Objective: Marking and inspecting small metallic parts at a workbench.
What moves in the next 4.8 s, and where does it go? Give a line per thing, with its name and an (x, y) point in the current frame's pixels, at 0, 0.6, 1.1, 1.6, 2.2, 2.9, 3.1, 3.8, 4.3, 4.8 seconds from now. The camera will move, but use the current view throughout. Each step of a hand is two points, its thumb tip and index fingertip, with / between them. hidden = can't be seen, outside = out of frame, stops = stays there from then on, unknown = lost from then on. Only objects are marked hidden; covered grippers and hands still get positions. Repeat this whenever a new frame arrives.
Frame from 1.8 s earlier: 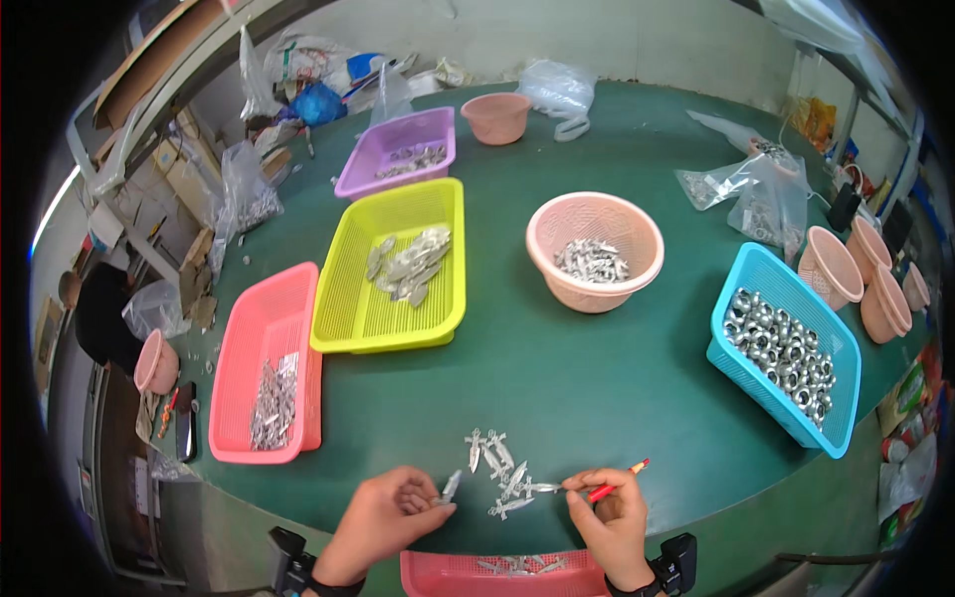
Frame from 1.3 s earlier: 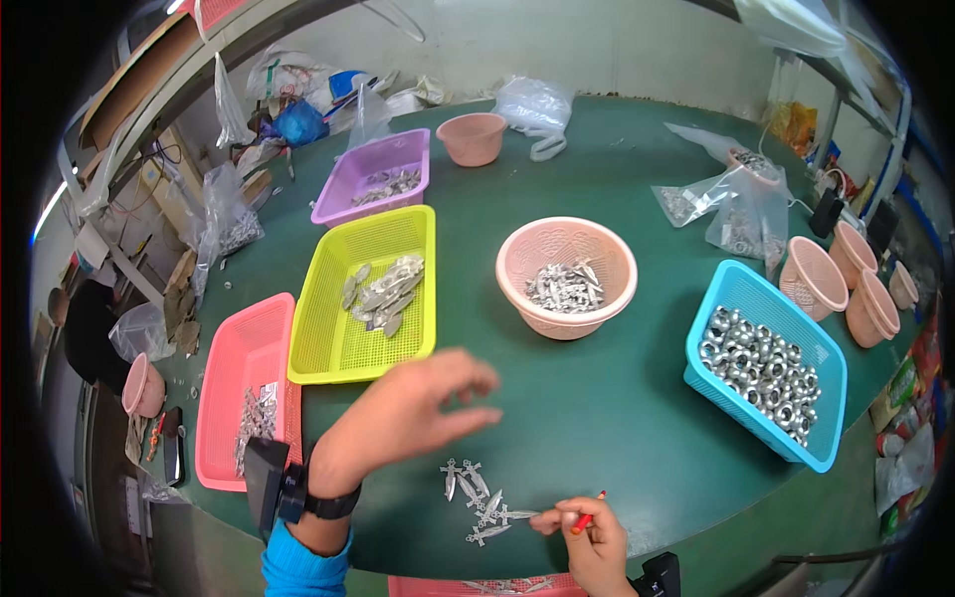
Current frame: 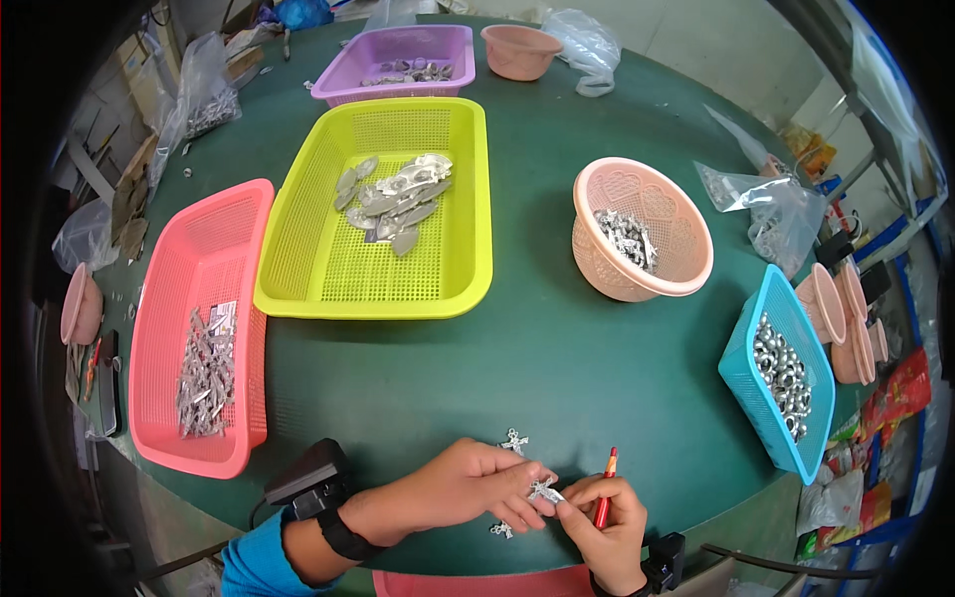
left hand: (534, 469)/(551, 480) (531, 465)/(546, 480) (540, 484)/(554, 482) (529, 478)/(554, 459) (525, 476)/(553, 450) (531, 467)/(544, 467) (532, 465)/(544, 469) (531, 467)/(542, 473) (534, 475)/(541, 484) (535, 476)/(541, 484)
right hand: (562, 508)/(578, 496) (562, 505)/(578, 493) (567, 501)/(584, 490) (558, 509)/(591, 487) (554, 510)/(587, 487) (558, 506)/(573, 490) (557, 508)/(574, 491) (572, 500)/(572, 482) stops

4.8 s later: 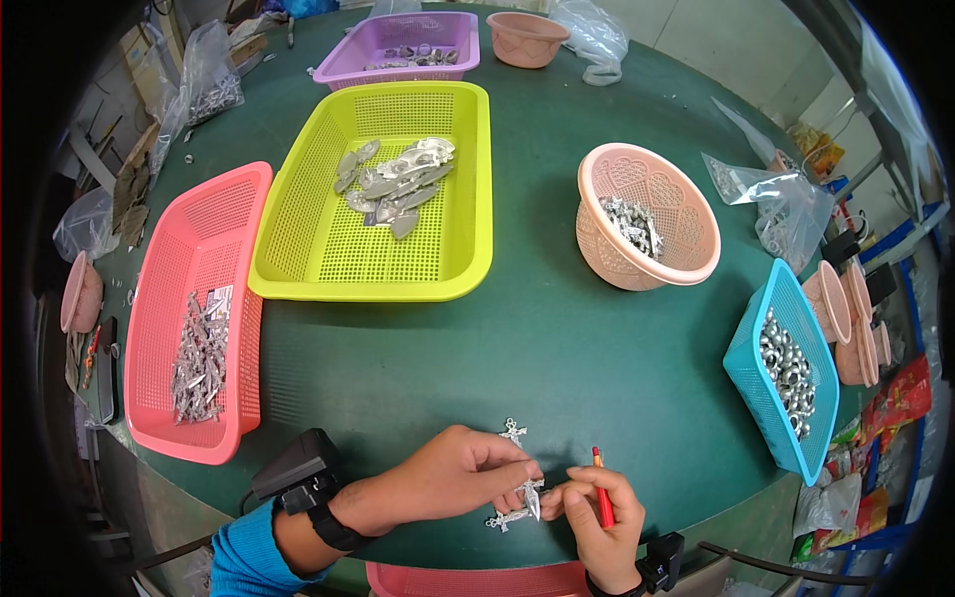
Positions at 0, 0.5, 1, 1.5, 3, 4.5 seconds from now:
red marking pencil: (601, 487) (600, 488) (582, 511) (574, 511) (630, 488) (622, 486)
silver sword pendant: hidden hidden hidden hidden (565, 485) (543, 486)
left hand: (533, 468)/(540, 477) (530, 469)/(541, 471) (524, 476)/(536, 475) (528, 476)/(525, 486) (544, 497)/(546, 468) (521, 487)/(546, 466)
right hand: (572, 494)/(574, 472) (572, 494)/(574, 468) (568, 500)/(567, 482) (550, 500)/(562, 499) (578, 495)/(599, 485) (560, 507)/(594, 489)

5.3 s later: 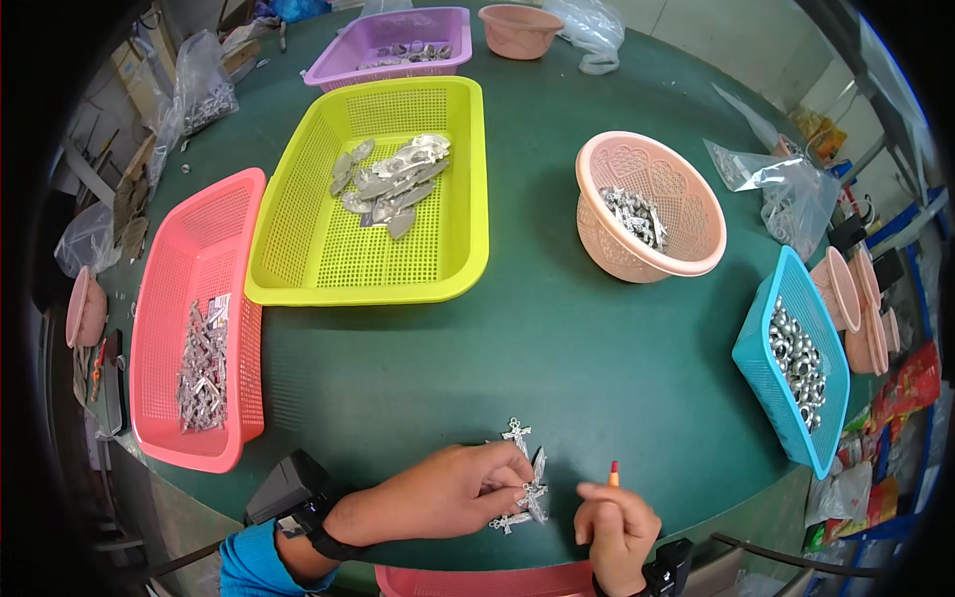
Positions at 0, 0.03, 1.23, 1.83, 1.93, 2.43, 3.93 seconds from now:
red marking pencil: (613, 490) (613, 490) (613, 500) (590, 499) (595, 501) (596, 502) (603, 501)
silver sword pendant: (534, 500) (535, 500) (463, 492) hidden hidden hidden hidden
silver sword pendant: (512, 521) (512, 521) (512, 521) (512, 521) (512, 521) (552, 485) (554, 499)
left hand: (522, 498)/(523, 479) (523, 498)/(523, 479) (419, 494)/(421, 468) (483, 534)/(476, 499) (504, 531)/(504, 498) (533, 493)/(558, 466) (541, 491)/(562, 476)
right hand: (580, 517)/(591, 474) (570, 521)/(586, 475) (602, 486)/(605, 486) (579, 491)/(587, 489) (581, 492)/(587, 485) (562, 507)/(563, 494) (559, 513)/(570, 490)

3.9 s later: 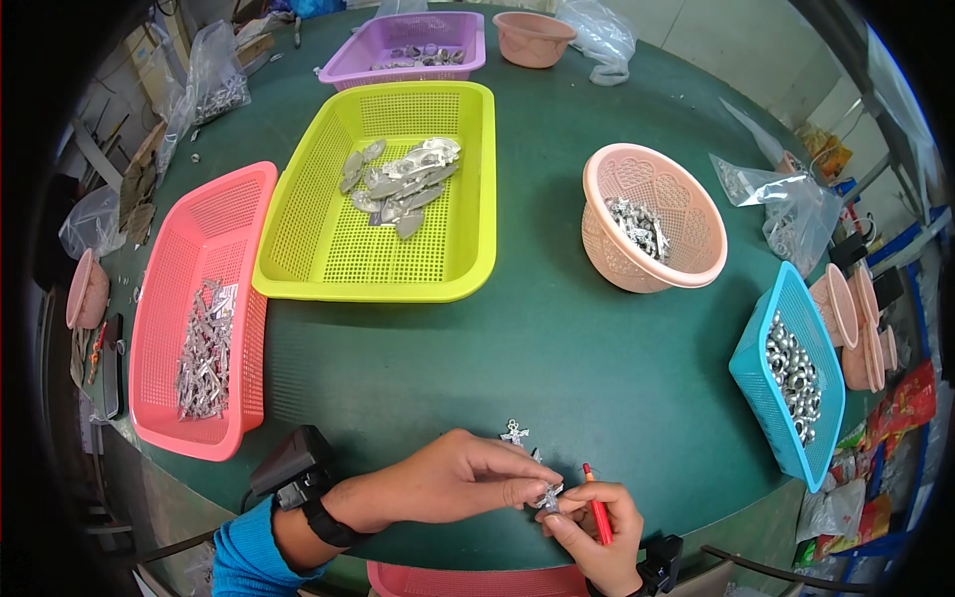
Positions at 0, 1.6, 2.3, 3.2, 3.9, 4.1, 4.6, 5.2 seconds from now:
red marking pencil: (597, 504) (593, 506) (636, 513) (621, 490) stops
silver sword pendant: hidden hidden (531, 473) (572, 488) (560, 498) stops
right hand: (553, 515)/(565, 492) (562, 519)/(568, 496) (601, 524)/(604, 514) (588, 497)/(601, 468) (579, 503)/(593, 469) (580, 502)/(594, 470) (591, 497)/(601, 469) (592, 495)/(602, 469)

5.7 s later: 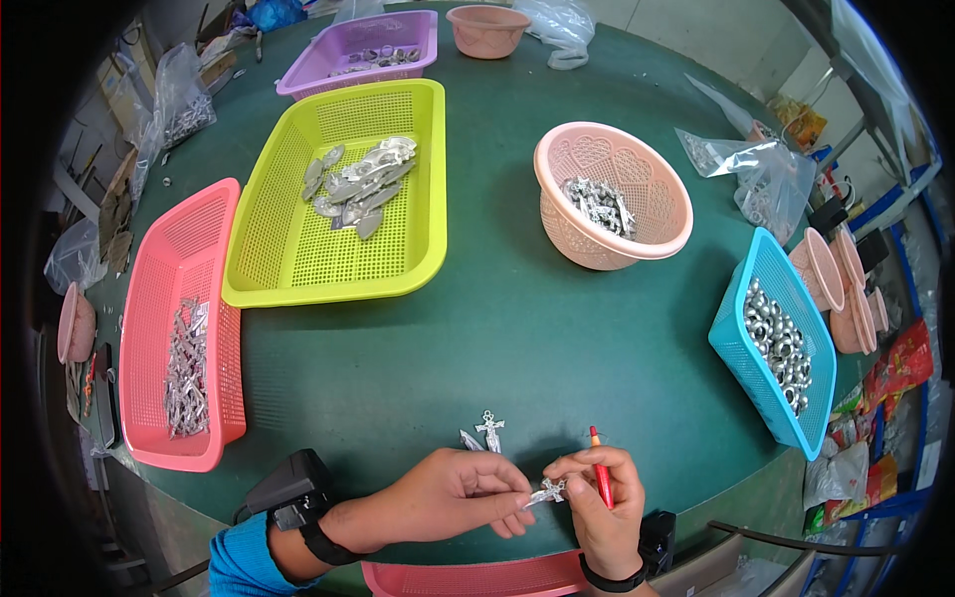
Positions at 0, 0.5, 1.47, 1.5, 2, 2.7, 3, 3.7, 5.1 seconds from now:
red marking pencil: (601, 469) (606, 466) (601, 468) (601, 467) (606, 468) (589, 474) (599, 477) (587, 482) (584, 481)
silver sword pendant: (491, 431) (491, 431) (491, 431) (491, 431) (491, 431) (493, 432) (511, 447) (536, 479) (533, 489)
left hand: (521, 501)/(529, 499) (523, 514)/(527, 493) (525, 510)/(533, 477) (526, 510)/(533, 477) (477, 451)/(475, 427) (493, 449)/(479, 421) (504, 463)/(495, 448) (518, 483)/(535, 461) (522, 479)/(533, 469)
right hand: (573, 482)/(581, 455) (573, 480)/(586, 454) (563, 487)/(579, 458) (563, 487)/(579, 458) (565, 481)/(592, 447) (542, 488)/(564, 456) (548, 483)/(576, 457) (544, 499)/(563, 466) (550, 498)/(557, 470)

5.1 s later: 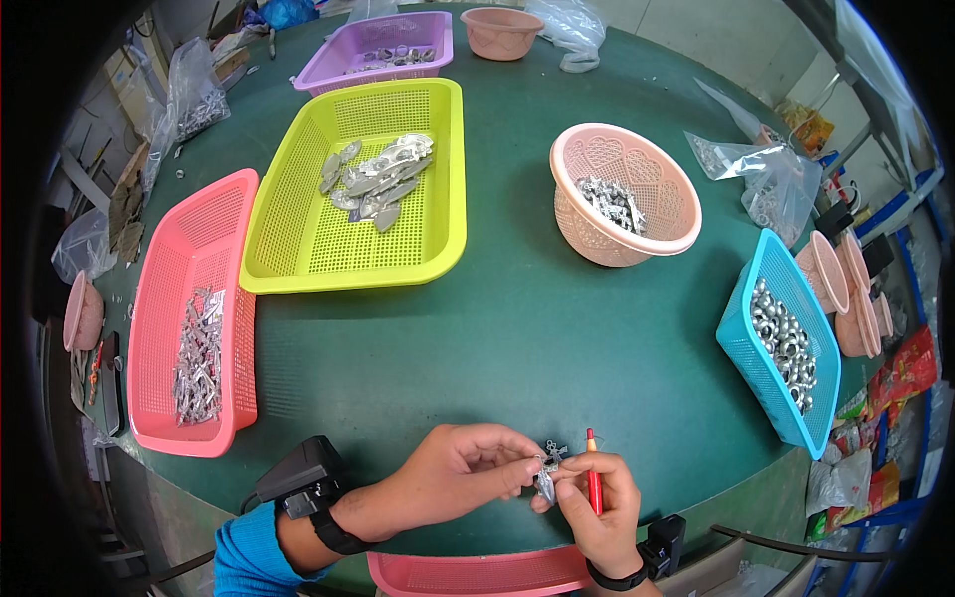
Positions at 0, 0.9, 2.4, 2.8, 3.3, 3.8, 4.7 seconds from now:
silver sword pendant: (545, 479) (541, 470) hidden (536, 469) (531, 472) (532, 472) (482, 470)

